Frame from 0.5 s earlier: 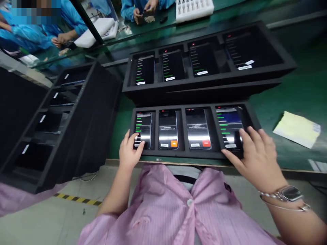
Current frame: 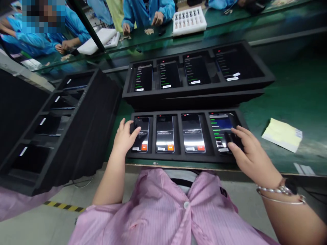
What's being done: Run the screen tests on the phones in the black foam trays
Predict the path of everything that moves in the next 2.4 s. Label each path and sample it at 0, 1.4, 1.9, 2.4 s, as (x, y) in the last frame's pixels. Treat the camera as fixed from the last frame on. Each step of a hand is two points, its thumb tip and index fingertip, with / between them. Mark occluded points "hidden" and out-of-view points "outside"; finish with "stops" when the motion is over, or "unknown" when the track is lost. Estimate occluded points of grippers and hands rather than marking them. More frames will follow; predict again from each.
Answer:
blue-edged smartphone: (142, 133) (140, 136) (126, 139) (94, 146)
blue-edged smartphone: (224, 132) hidden (243, 129) (228, 134)
left hand: (137, 127)/(132, 122) (134, 115)/(135, 116) unknown

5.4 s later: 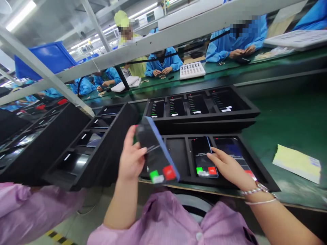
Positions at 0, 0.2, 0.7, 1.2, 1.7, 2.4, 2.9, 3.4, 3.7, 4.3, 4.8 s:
blue-edged smartphone: (157, 151) (174, 149) (177, 154) stops
left hand: (154, 145)/(142, 126) (170, 146)/(163, 130) (173, 176)/(172, 163) (151, 176)/(147, 162) (150, 172)/(144, 160) (151, 172)/(142, 161) (150, 172)/(139, 160) (176, 175)/(170, 160) (178, 168)/(171, 154) (180, 164)/(171, 148) (162, 158)/(152, 143)
right hand: (206, 153)/(207, 148) (199, 158)/(205, 147) (199, 186)/(199, 166) (224, 188)/(232, 167) (223, 189)/(238, 163) (222, 185)/(240, 170) (222, 186)/(229, 168) (205, 179)/(208, 165) (203, 171)/(207, 158) (197, 163)/(202, 147) (196, 162)/(203, 147)

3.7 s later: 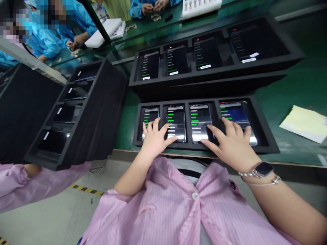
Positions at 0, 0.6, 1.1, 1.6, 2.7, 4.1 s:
left hand: (176, 137)/(169, 124) (178, 133)/(169, 118) (158, 129)/(146, 114) (153, 129)/(146, 120) (154, 113)/(151, 107) (142, 141)/(140, 133)
right hand: (203, 139)/(209, 126) (197, 132)/(205, 114) (197, 131)/(206, 114) (230, 132)/(246, 116) (234, 107)/(235, 105) (240, 157)/(238, 144)

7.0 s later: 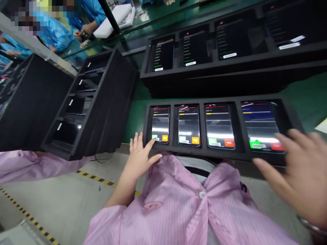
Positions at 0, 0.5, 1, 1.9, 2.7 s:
left hand: (160, 155)/(154, 137) (185, 157)/(180, 138) (187, 148)/(179, 130) (162, 134)/(153, 122) (160, 134)/(152, 122)
right hand: (245, 162)/(258, 133) (224, 162)/(233, 141) (220, 155)/(227, 132) (208, 148)/(213, 131) (253, 146)/(260, 136)

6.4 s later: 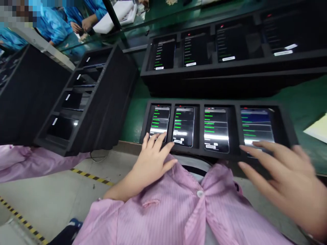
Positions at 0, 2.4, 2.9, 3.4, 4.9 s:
left hand: (174, 158)/(173, 143) (162, 129)/(153, 117) (168, 133)/(161, 120) (191, 148)/(188, 135) (162, 142)/(160, 130)

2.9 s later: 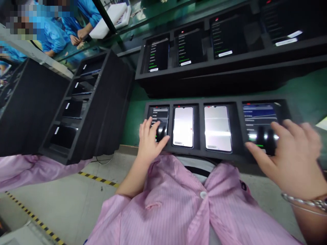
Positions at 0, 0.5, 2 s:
left hand: (167, 135)/(159, 122) (192, 149)/(188, 135) (162, 144)/(159, 132)
right hand: (250, 142)/(267, 120) (223, 155)/(230, 134) (269, 155)/(295, 135)

